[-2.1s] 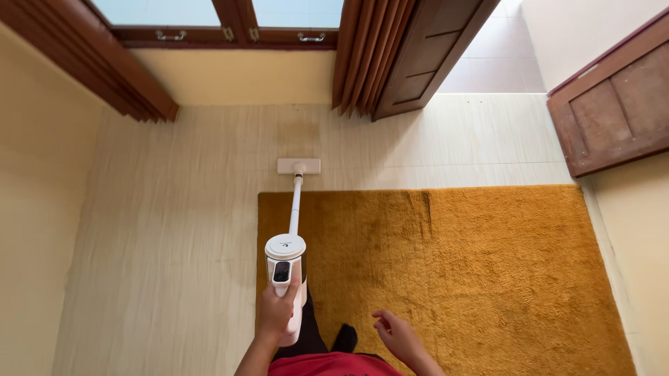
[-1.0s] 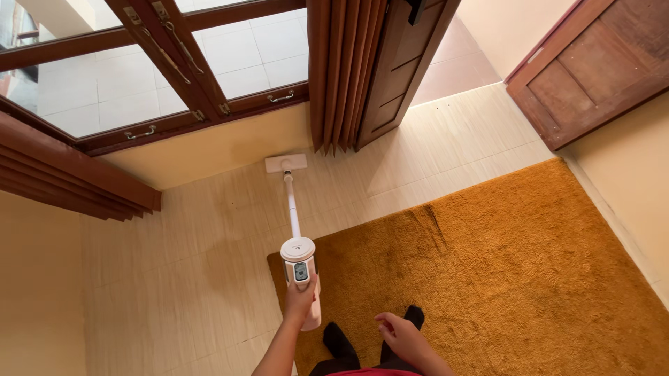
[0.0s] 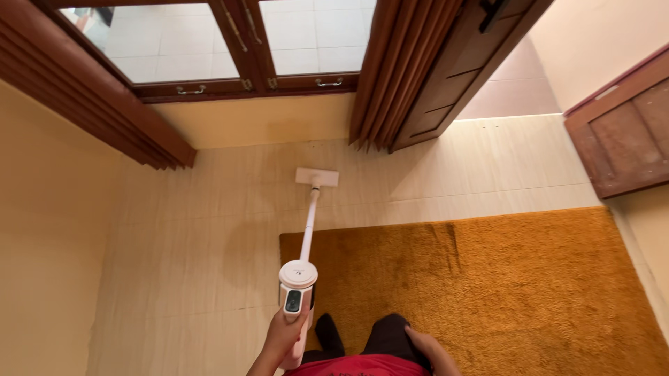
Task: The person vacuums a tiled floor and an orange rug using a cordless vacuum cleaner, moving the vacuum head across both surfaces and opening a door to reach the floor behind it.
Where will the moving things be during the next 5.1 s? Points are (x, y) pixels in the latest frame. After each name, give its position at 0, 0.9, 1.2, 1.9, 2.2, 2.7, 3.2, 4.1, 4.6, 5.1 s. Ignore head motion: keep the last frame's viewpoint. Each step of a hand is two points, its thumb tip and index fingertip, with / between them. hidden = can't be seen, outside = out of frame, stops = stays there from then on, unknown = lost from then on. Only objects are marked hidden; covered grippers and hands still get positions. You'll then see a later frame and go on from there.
white cordless stick vacuum cleaner: (298, 275) (302, 234) (318, 216) (352, 209) (357, 238) (365, 343) (364, 321) (349, 217) (344, 297) (358, 365)
left hand: (307, 308)/(304, 316) (311, 261)/(307, 270) (329, 242)/(324, 250) (369, 235)/(364, 239) (374, 266)/(366, 270) outside (385, 351)/(382, 360) (366, 241)/(359, 243) (363, 331)/(355, 331) outside
right hand: (400, 323)/(410, 337) (381, 302)/(400, 302) (400, 279)/(411, 273) (436, 243)/(437, 238) (437, 274)/(435, 266) (440, 363)/(435, 348) (439, 328)/(433, 317) (435, 264)/(429, 257) (446, 336)/(439, 324) (449, 369)/(441, 356)

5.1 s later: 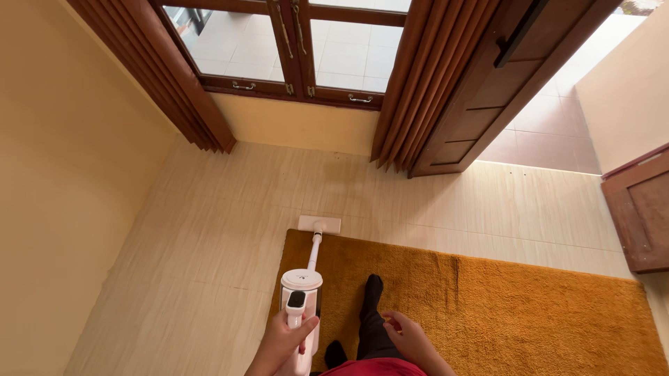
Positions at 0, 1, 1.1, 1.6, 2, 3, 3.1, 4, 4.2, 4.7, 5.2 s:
white cordless stick vacuum cleaner: (301, 281) (322, 163) (322, 162) (298, 200) (257, 247) (295, 209) (301, 198) (289, 207) (275, 225) (243, 257) (260, 240)
left hand: (314, 318)/(306, 321) (334, 182)/(330, 187) (333, 179)/(329, 186) (305, 224)/(302, 233) (258, 276)/(254, 287) (296, 234)/(291, 237) (303, 221)/(299, 224) (292, 229)/(287, 241) (275, 251)/(268, 263) (235, 287)/(230, 295) (248, 270)/(251, 265)
right hand: (386, 325)/(384, 315) (405, 217)/(403, 215) (405, 211)/(403, 209) (380, 243)/(380, 239) (344, 298)/(347, 292) (365, 263)/(366, 258) (370, 256)/(371, 252) (358, 272)/(361, 268) (348, 292)/(350, 286) (342, 310)/(345, 303) (342, 308)/(345, 300)

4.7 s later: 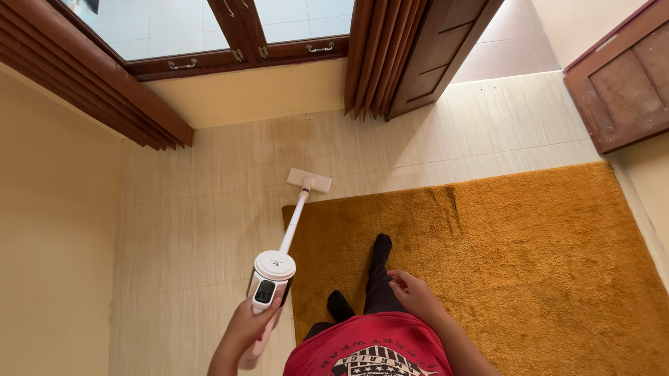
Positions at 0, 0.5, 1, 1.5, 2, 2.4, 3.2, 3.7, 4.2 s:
white cordless stick vacuum cleaner: (274, 265) (292, 244) (320, 191) (354, 157) (373, 193) (399, 228) (406, 191) (407, 130) (398, 138)
left hand: (280, 299)/(275, 308) (294, 282)/(291, 273) (330, 220)/(325, 226) (369, 185)/(364, 187) (387, 227)/(384, 226) (316, 274)/(318, 271) (321, 255)/(323, 257) (335, 221)/(334, 225) (325, 224)/(322, 226)
right hand: (391, 284)/(389, 275) (391, 282)/(389, 272) (385, 250)/(383, 240) (368, 205)/(371, 184) (378, 230)/(386, 215) (403, 257)/(416, 252) (407, 218)/(415, 216) (411, 154)/(417, 153) (402, 163)/(410, 160)

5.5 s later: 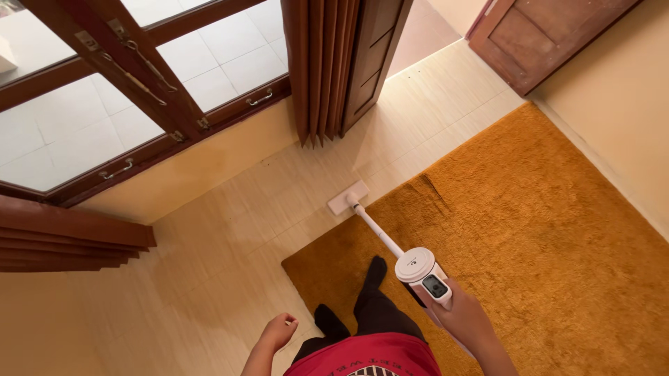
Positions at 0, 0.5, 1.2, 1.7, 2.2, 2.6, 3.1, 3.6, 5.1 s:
white cordless stick vacuum cleaner: (415, 265) (409, 243) (385, 167) (409, 177) (437, 210) (415, 224) (359, 216) (335, 217) (396, 327)
left hand: (300, 319)/(296, 318) (297, 330)/(292, 331) (314, 270)/(314, 274) (327, 241)/(326, 244) (324, 256)/(322, 258) (301, 286)/(297, 286) (248, 317)/(245, 318) (230, 328)/(228, 328) (285, 337)/(282, 335)
right hand: (426, 298)/(436, 286) (419, 272)/(431, 265) (394, 187)/(402, 188) (422, 198)/(429, 199) (467, 235)/(463, 222) (438, 247)/(441, 241) (375, 242)/(380, 229) (339, 247)/(350, 238) (415, 372)/(416, 352)

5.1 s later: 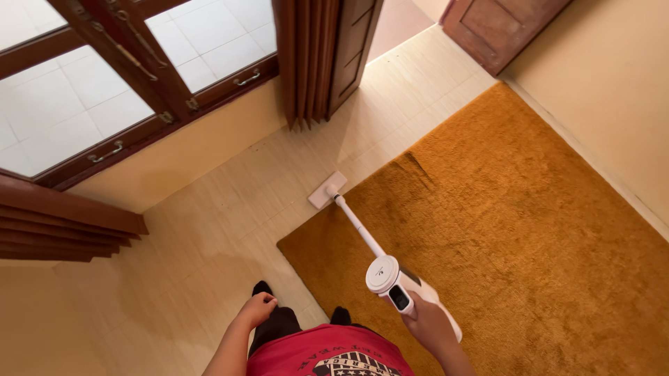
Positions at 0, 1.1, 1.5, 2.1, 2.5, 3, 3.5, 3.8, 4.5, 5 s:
white cordless stick vacuum cleaner: (383, 274) (286, 208) (299, 235) (332, 304) (333, 312) (302, 264) (279, 246) (293, 271) (342, 342) (344, 351)
left hand: (279, 298)/(276, 298) (212, 278)/(214, 281) (219, 283)/(219, 285) (255, 321)/(254, 322) (250, 338)/(249, 338) (230, 332)/(230, 331) (229, 310)/(228, 310) (253, 296)/(253, 295) (334, 327)/(337, 336) (337, 344)/(340, 328)
right hand: (402, 310)/(402, 294) (287, 239)/(298, 228) (299, 268)/(310, 258) (336, 345)/(346, 331) (347, 356)/(351, 337) (314, 301)/(319, 286) (289, 284)/(295, 267) (304, 310)/(309, 292) outside/(362, 367) outside

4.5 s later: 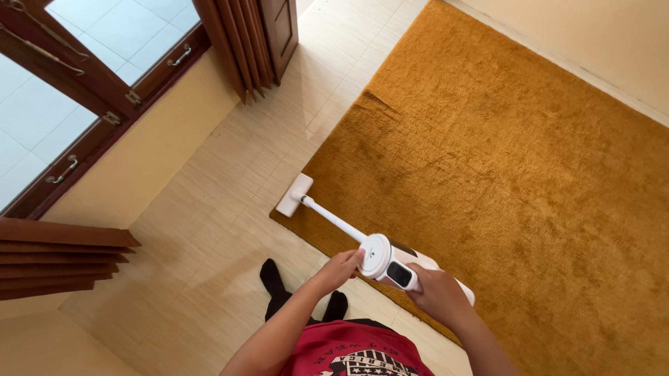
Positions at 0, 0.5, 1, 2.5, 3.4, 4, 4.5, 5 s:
white cordless stick vacuum cleaner: (374, 256) (379, 265) (378, 266) (354, 198) (373, 204) (362, 183) (363, 200) (385, 184)
left hand: (362, 251)/(368, 260) (370, 263)/(368, 251) (378, 254)/(369, 243) (344, 209)/(337, 188) (359, 212)/(362, 194) (349, 196)/(347, 181) (354, 210)/(352, 194) (375, 196)/(368, 181)
right hand: (405, 289)/(400, 269) (406, 299)/(404, 281) (406, 298)/(400, 277) (348, 227)/(357, 230) (359, 233)/(369, 234) (343, 206)/(356, 209) (349, 225)/(361, 226) (375, 209)/(387, 209)

